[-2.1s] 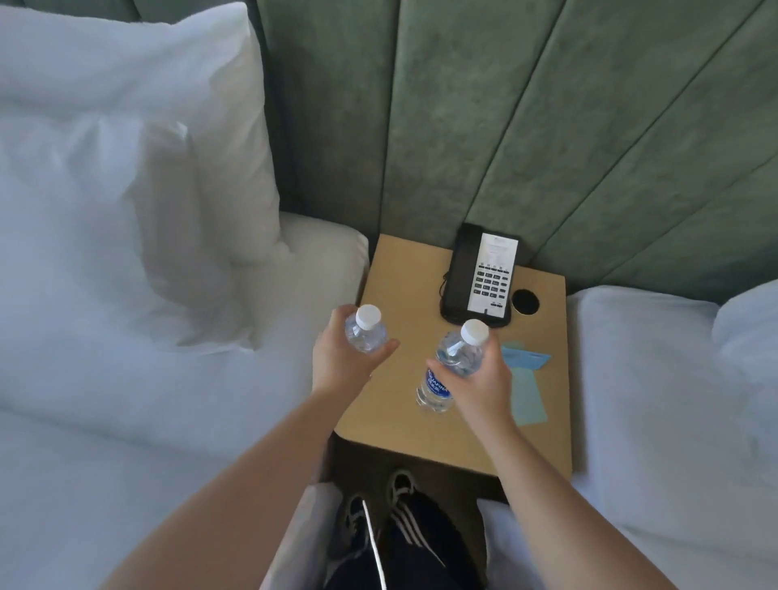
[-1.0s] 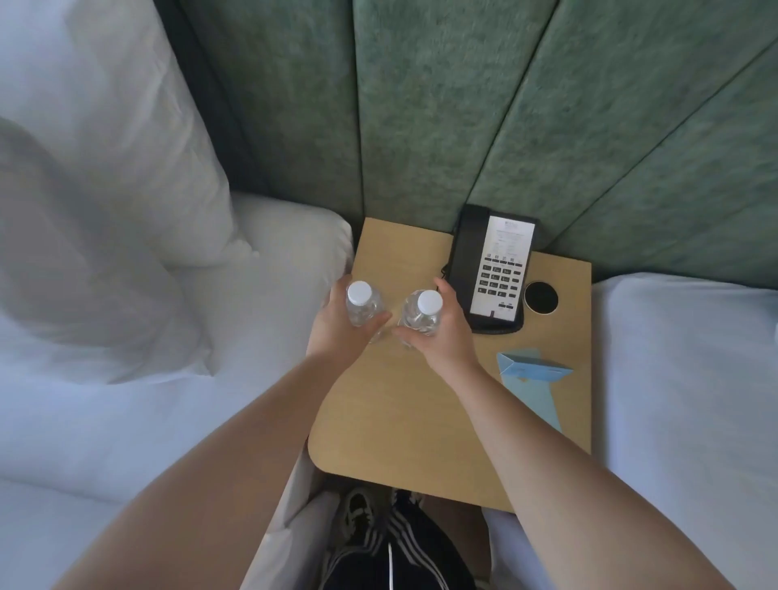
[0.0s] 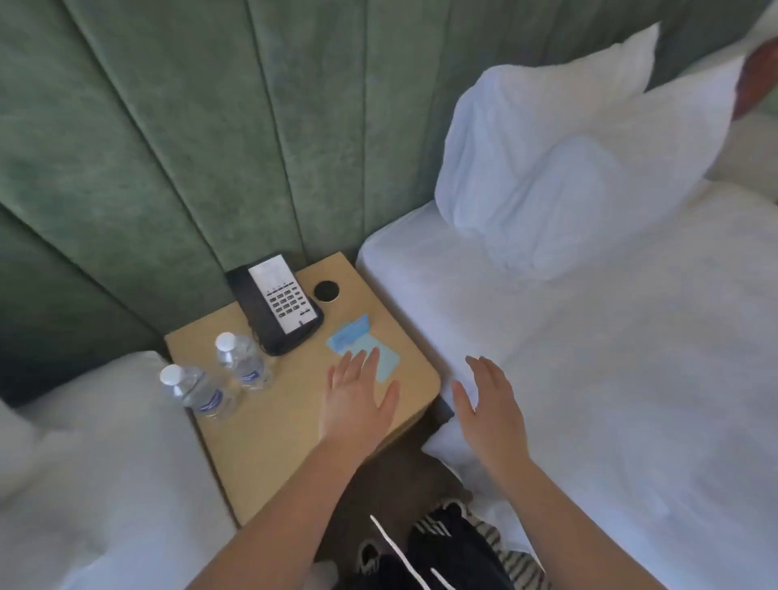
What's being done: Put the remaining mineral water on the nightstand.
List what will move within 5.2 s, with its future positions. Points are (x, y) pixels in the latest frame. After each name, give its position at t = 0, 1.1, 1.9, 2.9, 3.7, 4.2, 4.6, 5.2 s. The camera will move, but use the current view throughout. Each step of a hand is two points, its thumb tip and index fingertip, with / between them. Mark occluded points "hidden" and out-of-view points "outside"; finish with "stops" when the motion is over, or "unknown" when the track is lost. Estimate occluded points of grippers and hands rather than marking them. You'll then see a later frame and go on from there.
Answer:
left hand: (393, 378)/(372, 345) outside unknown
right hand: (457, 381)/(468, 356) outside unknown

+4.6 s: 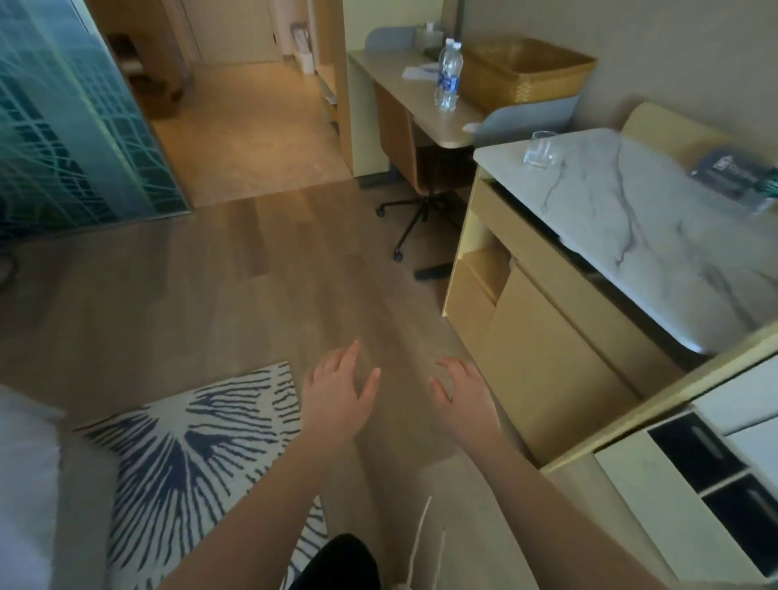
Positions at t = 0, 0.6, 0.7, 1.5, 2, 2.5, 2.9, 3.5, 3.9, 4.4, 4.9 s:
clear water bottle with blue label: (444, 72) (444, 72) (444, 72) (444, 72) (444, 72) (448, 74) (448, 73) (447, 83) (439, 91) (403, 127) (328, 182)
clear water bottle with blue label: (450, 78) (450, 78) (450, 78) (450, 78) (450, 78) (451, 74) (451, 74) (447, 76) (433, 92) (378, 129) (292, 174)
left hand: (374, 367)/(351, 338) (346, 206)/(332, 195) (345, 185)/(331, 175) (393, 82)/(385, 76) (423, 63)/(424, 64) (449, 47)/(457, 53) (450, 52)/(457, 54) (443, 71)/(451, 64) (433, 73)/(444, 72) (390, 105)/(406, 104) (307, 157)/(327, 160)
right hand: (431, 377)/(435, 361) (383, 207)/(387, 204) (379, 187)/(384, 184) (422, 90)/(426, 89) (445, 66)/(461, 62) (446, 58)/(458, 57) (445, 59)/(460, 57) (438, 63)/(455, 58) (432, 78)/(444, 71) (382, 108)/(386, 113) (303, 150)/(286, 161)

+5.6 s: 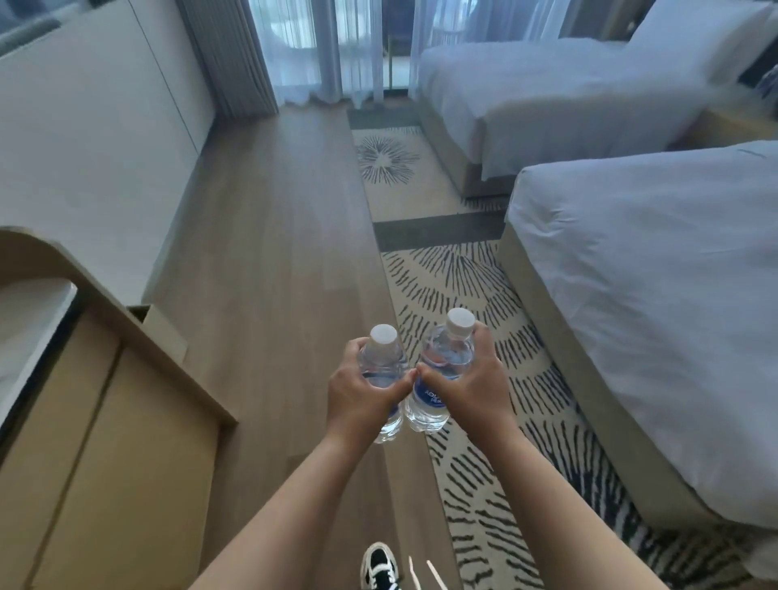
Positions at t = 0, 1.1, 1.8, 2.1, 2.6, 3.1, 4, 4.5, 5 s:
clear water bottle with blue label: (383, 382) (403, 136) (428, 79) (472, 68) (537, 54) (597, 41) (712, 45) (748, 55) (762, 72)
clear water bottle with blue label: (440, 371) (436, 137) (452, 87) (493, 78) (556, 64) (613, 61) (734, 57) (766, 61) (776, 80)
left hand: (420, 371)/(384, 344) (418, 127)/(404, 122) (440, 72)/(433, 71) (484, 63)/(478, 63) (547, 51)/(543, 48) (607, 40)/(607, 35) (725, 40)/(719, 43) (762, 49)/(755, 53) (770, 71)/(767, 69)
right hand: (415, 370)/(450, 327) (425, 131)/(443, 119) (446, 80)/(463, 74) (487, 71)/(504, 65) (551, 58)/(570, 50) (613, 52)/(632, 48) (731, 51)/(753, 43) (765, 55)/outside (771, 74)/outside

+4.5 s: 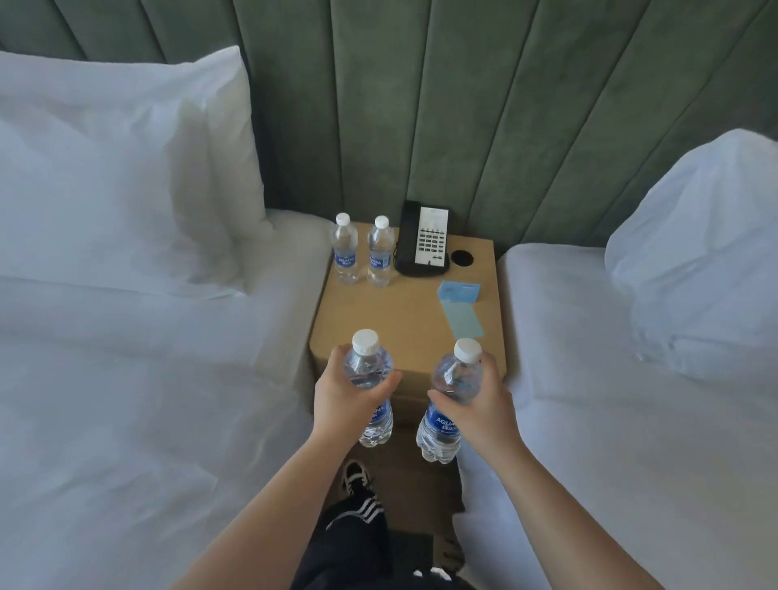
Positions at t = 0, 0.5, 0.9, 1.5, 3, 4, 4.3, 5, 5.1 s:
clear water bottle with blue label: (345, 251) (345, 251) (345, 251) (345, 251) (357, 192) (356, 181) stops
clear water bottle with blue label: (381, 252) (381, 252) (381, 252) (381, 252) (379, 196) (378, 186) stops
clear water bottle with blue label: (370, 388) (355, 279) (357, 274) (358, 274) (358, 274) (358, 274) (360, 271) (352, 227) (353, 221)
clear water bottle with blue label: (450, 401) (400, 287) (391, 272) (390, 272) (390, 272) (390, 272) (391, 271) (383, 233) (381, 226)
left hand: (400, 374)/(365, 350) (376, 279)/(352, 260) (374, 274)/(355, 258) (343, 214)/(317, 212) (366, 197)/(348, 183) (348, 277)/(359, 238) (381, 271)/(355, 253) (361, 222)/(349, 209) (362, 214)/(349, 203)
right hand: (429, 392)/(458, 351) (384, 285)/(402, 259) (376, 278)/(391, 253) (386, 224)/(402, 216) (376, 200)/(383, 181) (402, 273)/(395, 233) (377, 278)/(387, 250) (374, 232)/(378, 215) (371, 224)/(376, 205)

